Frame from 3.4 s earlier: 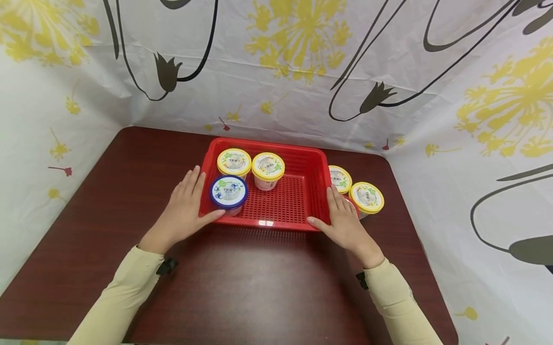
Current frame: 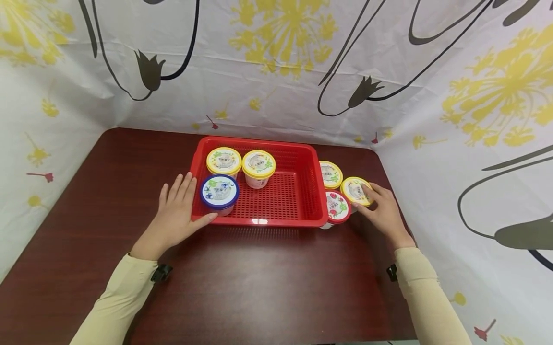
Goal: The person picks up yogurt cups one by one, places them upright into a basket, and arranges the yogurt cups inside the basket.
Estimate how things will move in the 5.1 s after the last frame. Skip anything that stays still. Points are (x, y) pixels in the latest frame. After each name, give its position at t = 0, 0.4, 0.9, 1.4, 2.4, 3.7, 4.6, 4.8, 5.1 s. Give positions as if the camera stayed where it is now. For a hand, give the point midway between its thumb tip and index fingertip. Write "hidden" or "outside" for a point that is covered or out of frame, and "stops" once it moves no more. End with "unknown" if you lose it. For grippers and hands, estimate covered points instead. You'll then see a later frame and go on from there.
yogurt cup with yellow lid: (356, 194) (357, 194) (362, 191) (365, 181) (326, 165) (302, 162) (294, 169) stops
right hand: (363, 195) (365, 196) (371, 190) (375, 179) (337, 160) (312, 165) (303, 174) (300, 174) (298, 174)

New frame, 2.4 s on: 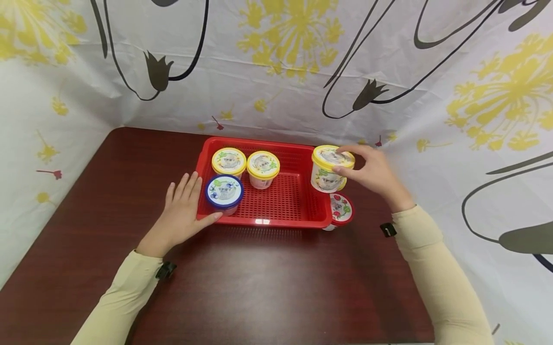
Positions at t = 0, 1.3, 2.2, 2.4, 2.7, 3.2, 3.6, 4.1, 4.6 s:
yogurt cup with yellow lid: (331, 167) (307, 164) (298, 171) stops
right hand: (341, 161) (316, 166) (308, 176) (304, 175) (302, 175) (300, 174) (300, 174) (321, 158) (341, 157)

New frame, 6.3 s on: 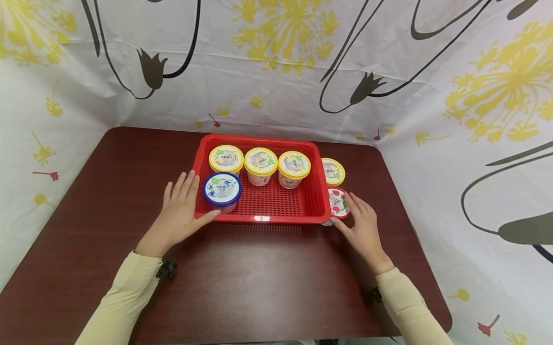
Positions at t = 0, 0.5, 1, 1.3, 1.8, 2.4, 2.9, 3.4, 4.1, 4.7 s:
yogurt cup with red lid: (338, 205) (340, 205) (346, 206) (352, 203) (357, 195) (341, 181) (312, 180) (285, 186) (269, 182) (263, 188)
right hand: (343, 207) (344, 209) (355, 208) (363, 203) (367, 193) (352, 176) (321, 174) (295, 180) (285, 186) (280, 197)

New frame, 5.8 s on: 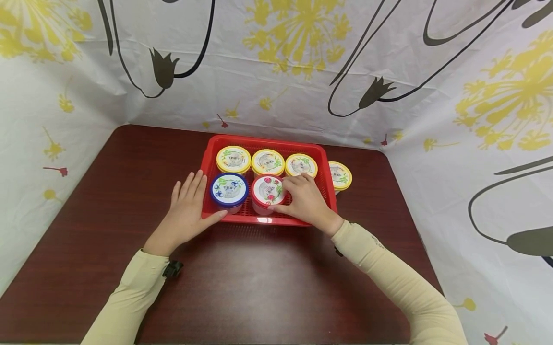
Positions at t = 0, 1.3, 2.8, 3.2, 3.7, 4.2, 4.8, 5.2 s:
right hand: (282, 203) (278, 196) (311, 172) (332, 157) (351, 147) (354, 161) (346, 174) (344, 176)

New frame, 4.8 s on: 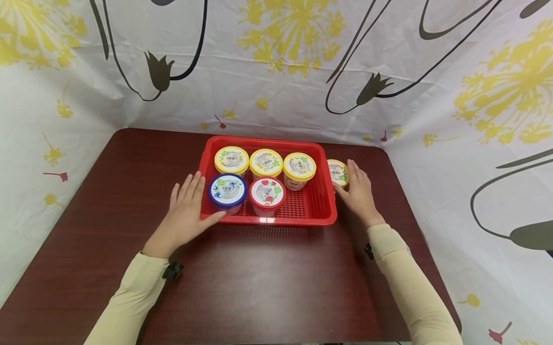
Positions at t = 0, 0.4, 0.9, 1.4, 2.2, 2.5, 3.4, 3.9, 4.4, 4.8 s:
yogurt cup with yellow lid: (338, 174) (337, 174) (339, 174) (347, 173) (353, 161) (347, 158) (315, 173) (308, 184) (310, 189) (308, 192)
right hand: (345, 172) (343, 174) (345, 174) (356, 170) (362, 157) (355, 153) (322, 167) (315, 179) (317, 185) (317, 191)

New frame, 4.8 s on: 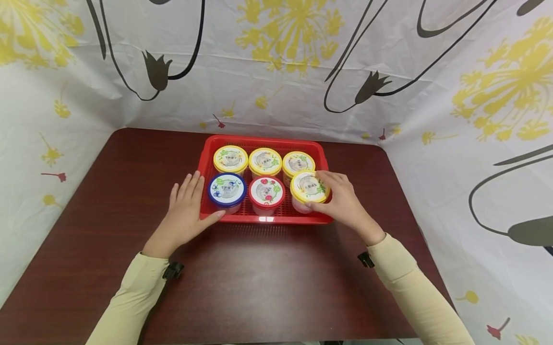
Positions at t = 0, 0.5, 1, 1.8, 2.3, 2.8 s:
right hand: (316, 190) (312, 196) (310, 199) stops

